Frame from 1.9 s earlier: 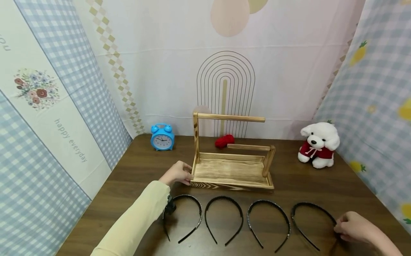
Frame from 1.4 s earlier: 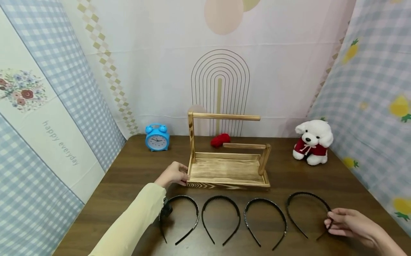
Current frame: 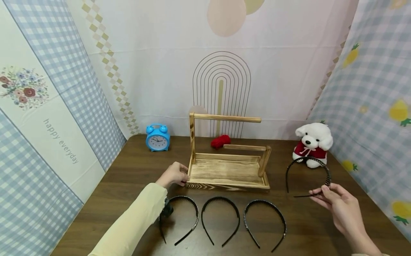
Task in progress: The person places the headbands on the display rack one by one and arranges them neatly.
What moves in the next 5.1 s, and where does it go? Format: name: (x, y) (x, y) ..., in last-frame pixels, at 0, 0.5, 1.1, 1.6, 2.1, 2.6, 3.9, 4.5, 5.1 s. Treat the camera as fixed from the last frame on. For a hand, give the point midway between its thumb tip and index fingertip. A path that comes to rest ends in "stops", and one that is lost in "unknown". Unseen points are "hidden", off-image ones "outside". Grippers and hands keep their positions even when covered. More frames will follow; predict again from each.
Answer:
black toothed headband: (308, 176) (301, 165) (296, 156) (290, 149) (283, 142) (278, 137) (263, 132) (256, 130) (248, 130)
right hand: (320, 185) (313, 176) (308, 167) (302, 161) (296, 154) (290, 148) (272, 140) (265, 139) (255, 137)

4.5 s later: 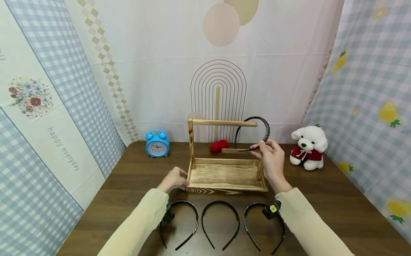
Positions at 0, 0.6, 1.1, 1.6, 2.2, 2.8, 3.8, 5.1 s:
black toothed headband: (252, 133) (244, 133) (237, 134) (230, 134) (225, 132) (217, 131) (206, 131) (199, 131)
right hand: (261, 141) (252, 140) (245, 140) (238, 141) (233, 139) (224, 139) (211, 138) (204, 139)

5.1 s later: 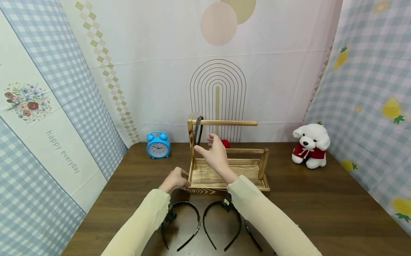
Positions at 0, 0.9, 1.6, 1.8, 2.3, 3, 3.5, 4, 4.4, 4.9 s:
right hand: (204, 140) (213, 149) (221, 159) (224, 162) (234, 173) (241, 190) (252, 194) (263, 194) (276, 199) (283, 218)

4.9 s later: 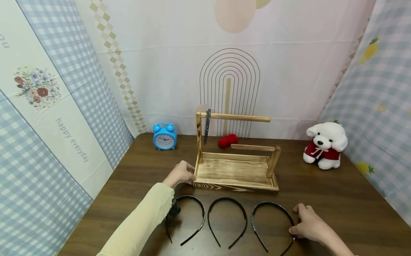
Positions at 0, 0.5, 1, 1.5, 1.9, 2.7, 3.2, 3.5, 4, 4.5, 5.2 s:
black headband with silver beads: (274, 227) (273, 225) (272, 223) (270, 217) (269, 208) (277, 188) (281, 177) (281, 172) (285, 164) (287, 157) (286, 148)
right hand: (291, 220) (291, 220) (289, 217) (288, 211) (286, 204) (294, 192) (296, 185) (297, 183) (300, 176) (301, 170) (300, 159)

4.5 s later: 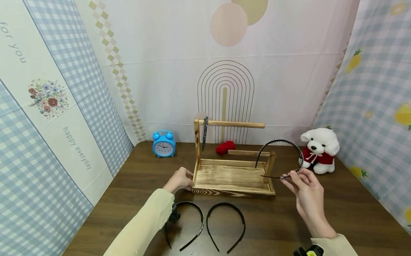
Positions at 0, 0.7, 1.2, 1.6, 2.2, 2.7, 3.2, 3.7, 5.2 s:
black headband with silver beads: (279, 159) (278, 150) (276, 147) (275, 146) (271, 142) (264, 139) (261, 136) (256, 135) (245, 134)
right hand: (295, 172) (293, 161) (290, 157) (290, 156) (285, 152) (277, 147) (272, 144) (267, 144) (253, 141)

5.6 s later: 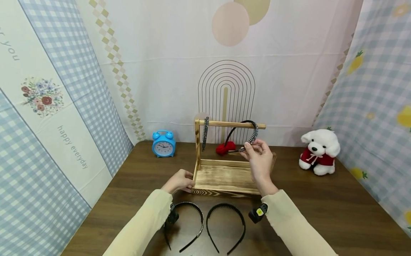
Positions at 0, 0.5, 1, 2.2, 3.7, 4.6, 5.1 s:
black headband with silver beads: (241, 136) (237, 136) (235, 137) (229, 136) (220, 136) stops
right hand: (249, 143) (244, 143) (241, 143) (233, 142) (222, 142) (217, 141) (217, 141)

